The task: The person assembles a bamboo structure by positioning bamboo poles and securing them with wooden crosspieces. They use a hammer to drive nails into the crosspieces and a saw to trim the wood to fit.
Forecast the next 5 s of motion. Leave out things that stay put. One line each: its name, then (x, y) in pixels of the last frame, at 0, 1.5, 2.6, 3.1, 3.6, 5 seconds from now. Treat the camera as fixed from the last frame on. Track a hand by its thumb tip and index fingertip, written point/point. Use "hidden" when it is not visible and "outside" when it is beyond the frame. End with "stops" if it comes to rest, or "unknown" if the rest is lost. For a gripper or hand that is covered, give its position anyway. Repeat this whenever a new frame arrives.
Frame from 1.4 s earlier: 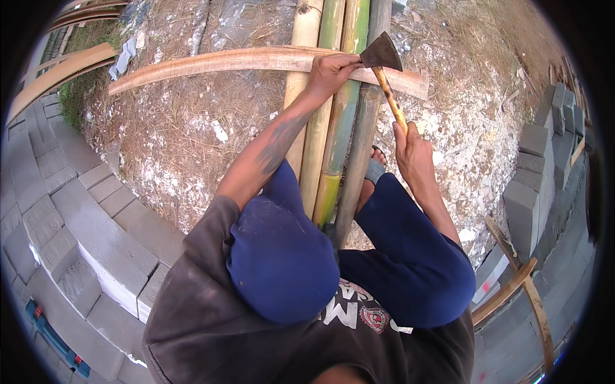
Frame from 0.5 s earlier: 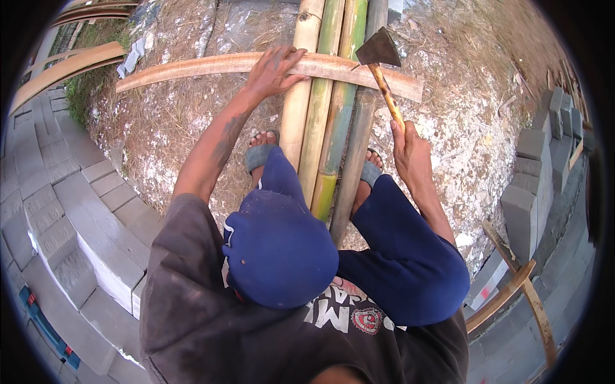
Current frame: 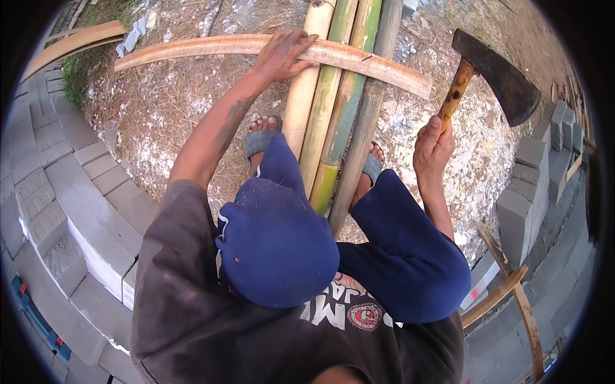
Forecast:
hatchet with wooden handle: (464, 77) (468, 56) (401, 95) (409, 203) (409, 203) (401, 81)
left hand: (314, 64)/(315, 37) (311, 64)/(312, 34) (310, 68)/(313, 39) (396, 137)/(398, 135) (413, 154)/(413, 154) (332, 48)/(333, 42)
right hand: (434, 117)/(425, 123) (428, 102)/(425, 110) (402, 134)/(404, 145) (385, 199)/(374, 205) (377, 171)/(367, 180) (403, 117)/(399, 137)

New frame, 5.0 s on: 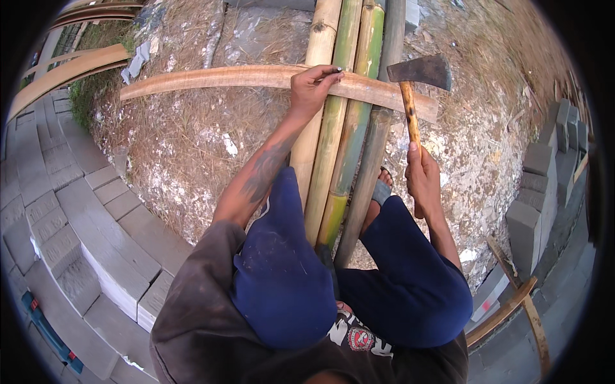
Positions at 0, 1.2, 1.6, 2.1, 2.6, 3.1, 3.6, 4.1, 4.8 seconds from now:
hatchet with wooden handle: (409, 104) (373, 95) (368, 91) (371, 93) (397, 87) (382, 94) (384, 86) (460, 86) (493, 72)
left hand: (339, 76)/(339, 68) (344, 82)/(345, 74) (341, 81)/(341, 74) (345, 82)/(345, 75) (344, 85)/(341, 77) (291, 90)/(278, 55) stops
right hand: (412, 146)/(408, 165) (388, 139)/(396, 150) (386, 134)/(396, 144) (390, 137)/(401, 147) (397, 136)/(405, 144) (386, 148)/(396, 160) (380, 137)/(388, 152) (403, 140)/(400, 149) (427, 121)/(415, 128)

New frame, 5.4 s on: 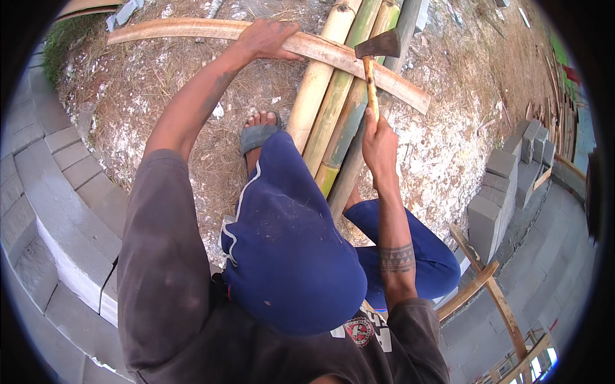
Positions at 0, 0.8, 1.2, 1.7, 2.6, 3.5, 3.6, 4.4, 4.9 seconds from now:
hatchet with wooden handle: (371, 73) (385, 83) (488, 194) (466, 196) (429, 151) (392, 105) (389, 103) (350, 71) (358, 58)
metal nail: hidden hidden hidden hidden (353, 53) (329, 42) (330, 43) (328, 48) (331, 51)
left hand: (301, 57)/(296, 23) (293, 58)/(285, 29) (401, 141)/(409, 139) (397, 165)/(394, 164) (356, 59)/(353, 37) (327, 48)/(327, 41) (327, 49)/(328, 42) stops
right hand: (369, 112)/(372, 126) (378, 123)/(379, 139) (475, 206)/(461, 210) (457, 223)/(441, 231) (418, 178)/(405, 192) (385, 141)/(372, 160) (382, 140)/(370, 158) (361, 113)/(371, 122) (362, 109)/(373, 117)

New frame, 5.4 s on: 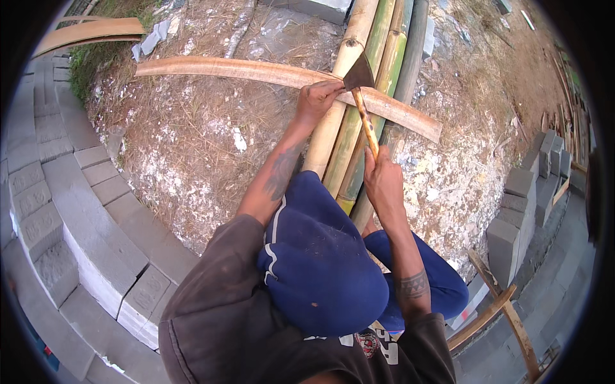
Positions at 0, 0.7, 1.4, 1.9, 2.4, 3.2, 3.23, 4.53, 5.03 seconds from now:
hatchet with wooden handle: (362, 107) (370, 108) (413, 89) (393, 97) (364, 113) (371, 98) (374, 90) (380, 67) (431, 84)
left hand: (341, 92)/(343, 84) (295, 90)/(300, 65) (290, 85)/(303, 62) (292, 85)/(304, 66) (294, 85)/(306, 67) (292, 82)/(304, 62) (293, 84)/(304, 65) (293, 85)/(303, 67) (292, 82)/(305, 63)
right hand: (367, 150)/(378, 158) (368, 154)/(376, 162) (390, 145)/(394, 156) (379, 145)/(385, 155) (374, 154)/(382, 159) (376, 140)/(387, 148) (381, 138)/(391, 147) (373, 130)/(379, 143) (382, 134)/(385, 141)

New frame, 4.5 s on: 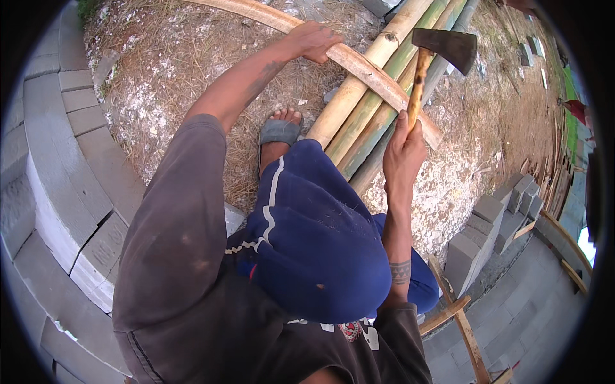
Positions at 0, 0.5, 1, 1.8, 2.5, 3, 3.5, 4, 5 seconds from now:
hatchet with wooden handle: (422, 69) (460, 101) (378, 95) (452, 93) (385, 94) (384, 98) (480, 172) (404, 194) outside
left hand: (320, 55)/(335, 42) (319, 52)/(338, 38) (321, 57)/(340, 45) (315, 49)/(333, 34) (320, 55)/(338, 42) (316, 57)/(338, 41) (298, 108)/(300, 76) (237, 171)/(291, 158) (398, 243)/(394, 225)
right hand: (396, 121)/(396, 134) (403, 127)/(401, 134) (377, 133)/(380, 139) (419, 125)/(413, 139) (380, 128)/(381, 140) (372, 133)/(374, 145) (466, 190)/(463, 199) (397, 206)/(396, 211) outside/(384, 3)

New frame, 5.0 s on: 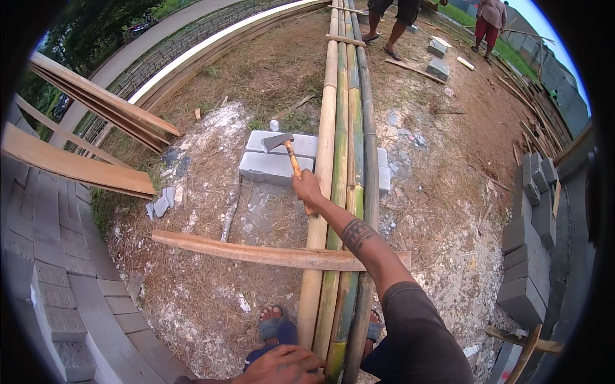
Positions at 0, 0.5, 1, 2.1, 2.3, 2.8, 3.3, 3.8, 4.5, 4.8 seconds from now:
hand saw with red, white and blue handle: hidden outside outside (447, 89) (436, 72) hidden hidden hidden hidden hidden
left hand: outside/(325, 377) (311, 336)/(298, 331) outside outside (113, 352)/(125, 342) outside outside outside (63, 326)/(63, 126) unknown
right hand: (291, 177)/(299, 181) (369, 83)/(370, 69) outside (454, 210)/(458, 202) (457, 203)/(462, 196) (432, 239)/(445, 234) outside (349, 319)/(379, 302) (246, 334)/(251, 329) (203, 358)/(187, 326)

